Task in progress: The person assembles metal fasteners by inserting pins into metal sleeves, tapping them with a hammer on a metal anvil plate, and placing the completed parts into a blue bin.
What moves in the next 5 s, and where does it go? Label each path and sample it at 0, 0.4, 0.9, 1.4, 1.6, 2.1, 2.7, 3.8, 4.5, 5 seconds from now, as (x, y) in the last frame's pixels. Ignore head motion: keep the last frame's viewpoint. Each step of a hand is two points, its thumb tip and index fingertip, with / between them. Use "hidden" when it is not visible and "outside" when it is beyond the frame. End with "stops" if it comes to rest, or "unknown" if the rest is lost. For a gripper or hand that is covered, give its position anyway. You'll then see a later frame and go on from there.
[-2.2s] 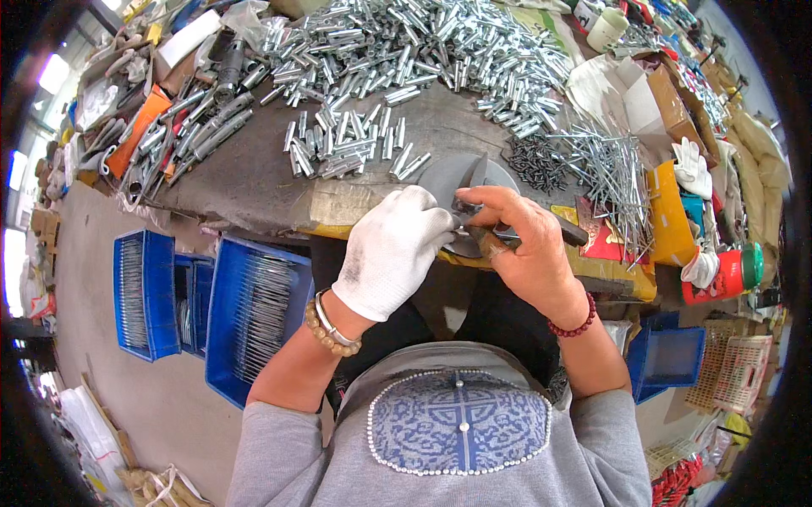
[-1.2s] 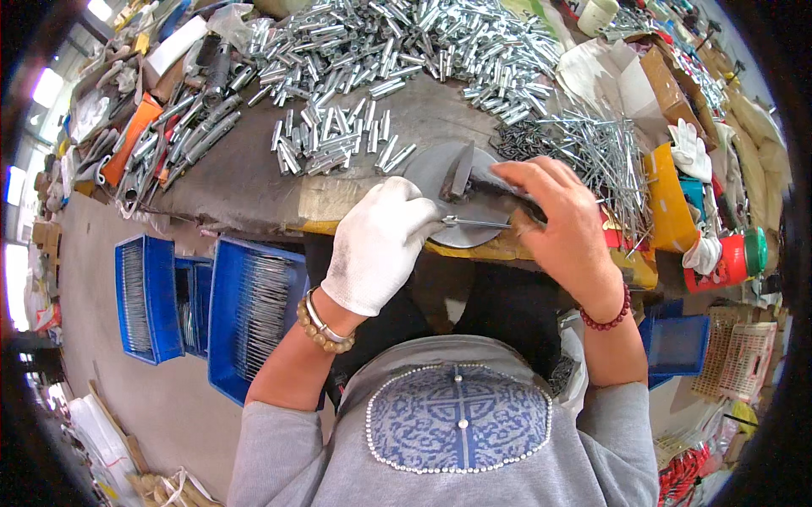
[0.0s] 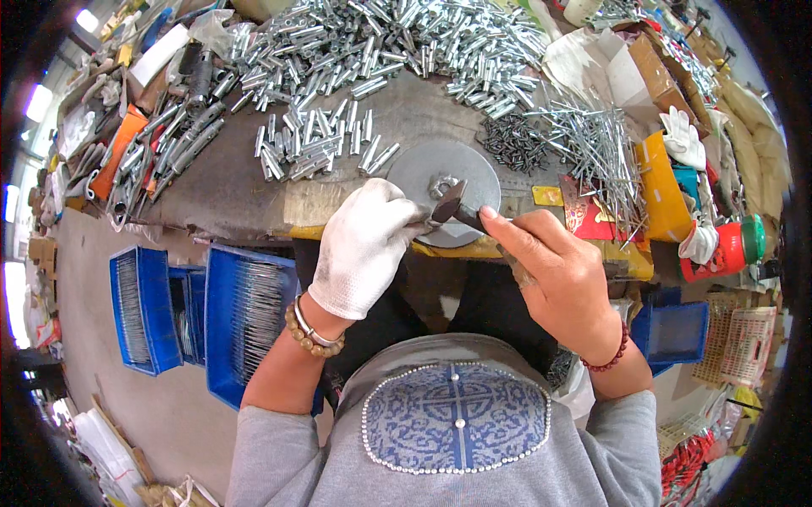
dark-handled hammer: (472, 218) (479, 216) (488, 175) (487, 174) (482, 169) (485, 188) (472, 176) (480, 177) stops
assembled sleeve-and-pin fastener: (429, 224) (432, 223) (444, 219) (437, 219) (437, 217) (434, 216) (436, 223) (342, 265) hidden hidden
left hand: (416, 231)/(416, 214) (416, 231)/(413, 217) (413, 230)/(433, 210) (403, 229)/(424, 207) (400, 228)/(419, 208) (405, 228)/(406, 213) (407, 231)/(407, 214) (339, 262)/(312, 230) (248, 365)/(250, 366) (190, 327)/(190, 330)
right hand: (519, 257)/(486, 215) (521, 256)/(492, 208) (527, 212)/(506, 184) (502, 231)/(490, 222) (516, 205)/(501, 174) (536, 234)/(498, 184) (520, 209)/(487, 177) (456, 295)/(437, 258) (448, 294)/(434, 275) (442, 293)/(429, 277)

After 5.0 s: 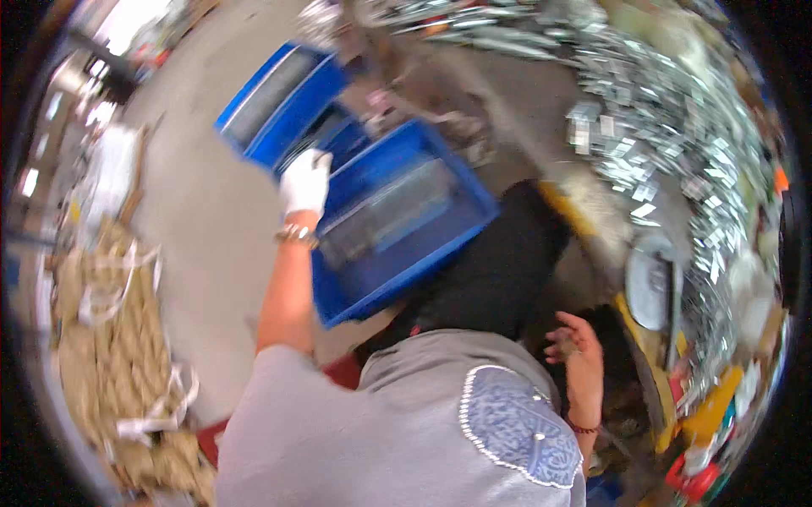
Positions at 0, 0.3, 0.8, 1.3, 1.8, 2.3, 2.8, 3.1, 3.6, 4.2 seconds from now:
silver metal sleeve: hidden hidden (596, 193) (619, 273) (616, 277) (621, 278) (621, 282) (623, 286) (620, 281) (610, 277)
left hand: (328, 157)/(323, 158) (544, 163)/(549, 143) (585, 193)/(587, 182) (609, 273)/(618, 262) (614, 285)/(614, 273) (615, 281)/(619, 268) (613, 284)/(622, 273) (614, 287)/(624, 277) (613, 283)/(623, 273) (603, 280)/(609, 272)
right hand: (560, 333)/(559, 314) (554, 347)/(557, 319) (594, 371)/(605, 346) (695, 322)/(697, 318) (663, 325)/(677, 312) (639, 333)/(643, 318) (640, 325)/(642, 317) (637, 320)/(638, 312) (677, 337)/(687, 327) (667, 315)/(676, 309)

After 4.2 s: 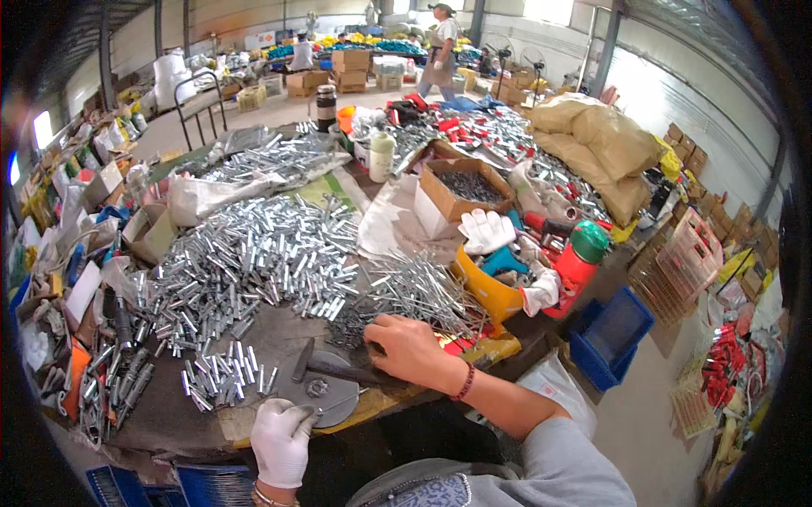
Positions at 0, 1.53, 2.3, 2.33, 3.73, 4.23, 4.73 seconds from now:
dark-handled hammer: (336, 369) (336, 369) (351, 363) (354, 371) (353, 386) (342, 368) (346, 361)
long metal pin: (336, 404) hidden (354, 393) (354, 393) stops
left hand: (315, 420)/(308, 415) (310, 419)/(312, 412) (321, 415)/(314, 407) (321, 415)/(314, 407) (318, 413)/(312, 403) (314, 419)/(327, 402) (316, 412)/(328, 392)
right hand: (374, 351)/(372, 340) (342, 420)/(333, 415) (395, 376)/(368, 351) (399, 380)/(370, 357) (399, 402)/(366, 380) (392, 384)/(367, 375) (391, 389)/(375, 388)

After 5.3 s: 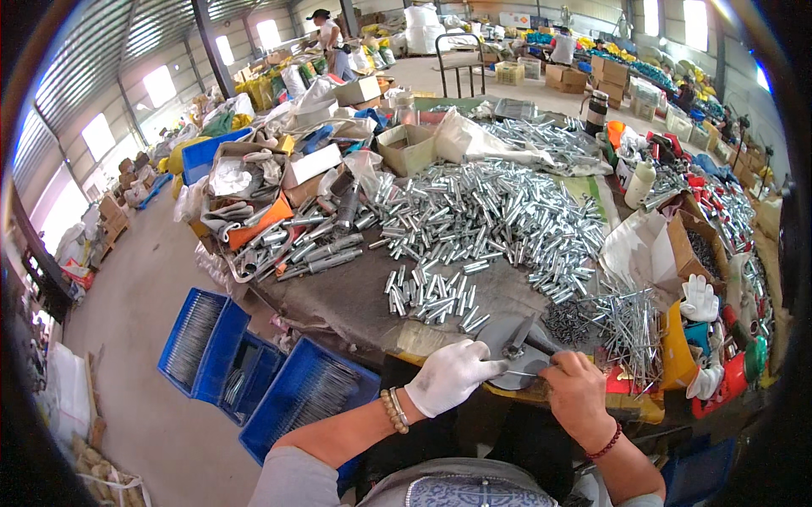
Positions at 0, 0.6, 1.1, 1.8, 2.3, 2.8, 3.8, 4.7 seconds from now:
silver metal sleeve: (500, 370) (495, 363) (490, 368) (490, 371) (410, 370) hidden hidden hidden
long metal pin: (523, 374) (526, 368) (520, 376) (496, 405) (425, 408) hidden hidden hidden
left hand: (482, 373)/(505, 363) (485, 369)/(484, 360) (483, 375)/(482, 365) (477, 387)/(473, 360) (414, 389)/(398, 366) (267, 434)/(264, 435) (288, 442)/(284, 439) (436, 315)/(434, 291)
right hand: (554, 383)/(546, 364) (570, 386)/(556, 349) (565, 384)/(546, 351) (498, 431)/(488, 415) (491, 425)/(486, 400) (485, 419)/(479, 407) (482, 416)/(471, 410) (514, 436)/(504, 419)

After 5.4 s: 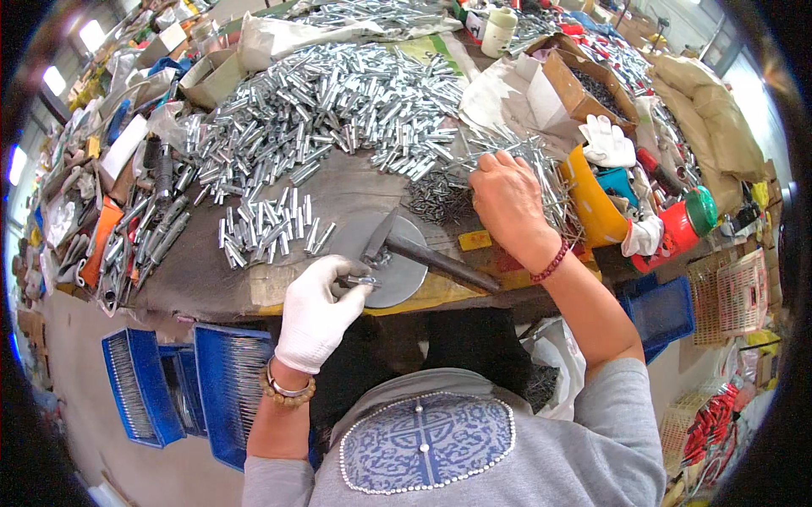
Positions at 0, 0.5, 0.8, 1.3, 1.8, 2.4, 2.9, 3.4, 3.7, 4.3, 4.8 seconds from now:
dark-handled hammer: (425, 256) (425, 256) (425, 256) (425, 256) (425, 256) (425, 256) (425, 256) (425, 256) (425, 256) (425, 256) (408, 258)
silver metal sleeve: (358, 280) (364, 282) (364, 281) (366, 280) (367, 286) (367, 287) (369, 285) stops
right hand: (481, 190)/(478, 190) (438, 285)/(428, 272) (424, 289)/(421, 281) (421, 287)/(420, 281) (421, 288)/(412, 280) (479, 227)/(467, 214) (477, 230)/(473, 226) (406, 282)/(394, 268) (401, 285)/(387, 273) (416, 283)/(388, 263) (456, 284)/(421, 246)

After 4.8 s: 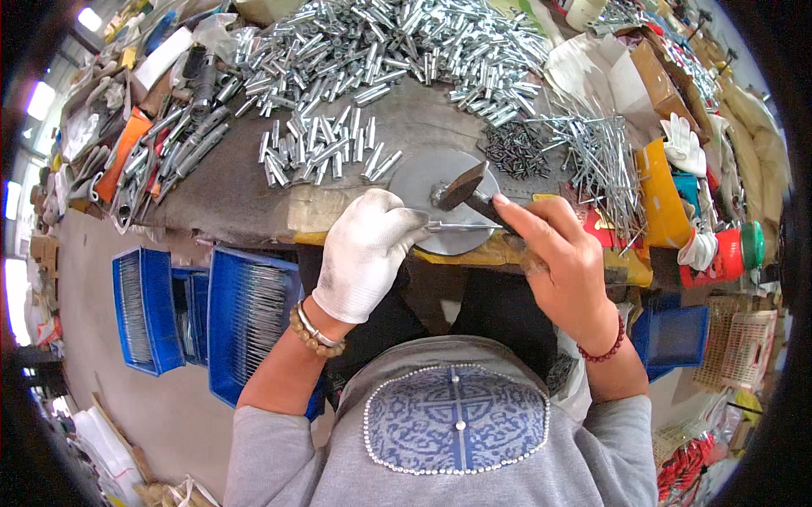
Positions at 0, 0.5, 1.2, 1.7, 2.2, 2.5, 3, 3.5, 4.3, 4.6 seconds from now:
silver metal sleeve: (430, 226) (431, 227) (421, 233) (419, 238) (344, 258) hidden hidden hidden hidden hidden
long metal pin: (469, 227) (469, 224) (451, 264) (437, 282) (384, 304) hidden hidden hidden hidden hidden
silver metal sleeve: hidden hidden hidden hidden hidden hidden hidden hidden (345, 167) (405, 212)
left hand: (419, 237)/(418, 223) (417, 237)/(417, 221) (401, 241)/(403, 220) (414, 258)/(392, 216) (355, 281)/(327, 249) (246, 350)/(234, 344) (252, 373)/(254, 376) (207, 280)/(203, 282) (347, 176)/(341, 128) (417, 227)/(414, 204)
right hand: (525, 248)/(503, 197) (525, 243)/(493, 193) (477, 295)/(472, 272) (448, 318)/(432, 300) (419, 312)/(405, 294) (441, 282)/(431, 268) (440, 292)/(429, 281) (433, 302)/(421, 294) (596, 207)/(595, 194) (589, 198)/(584, 184)

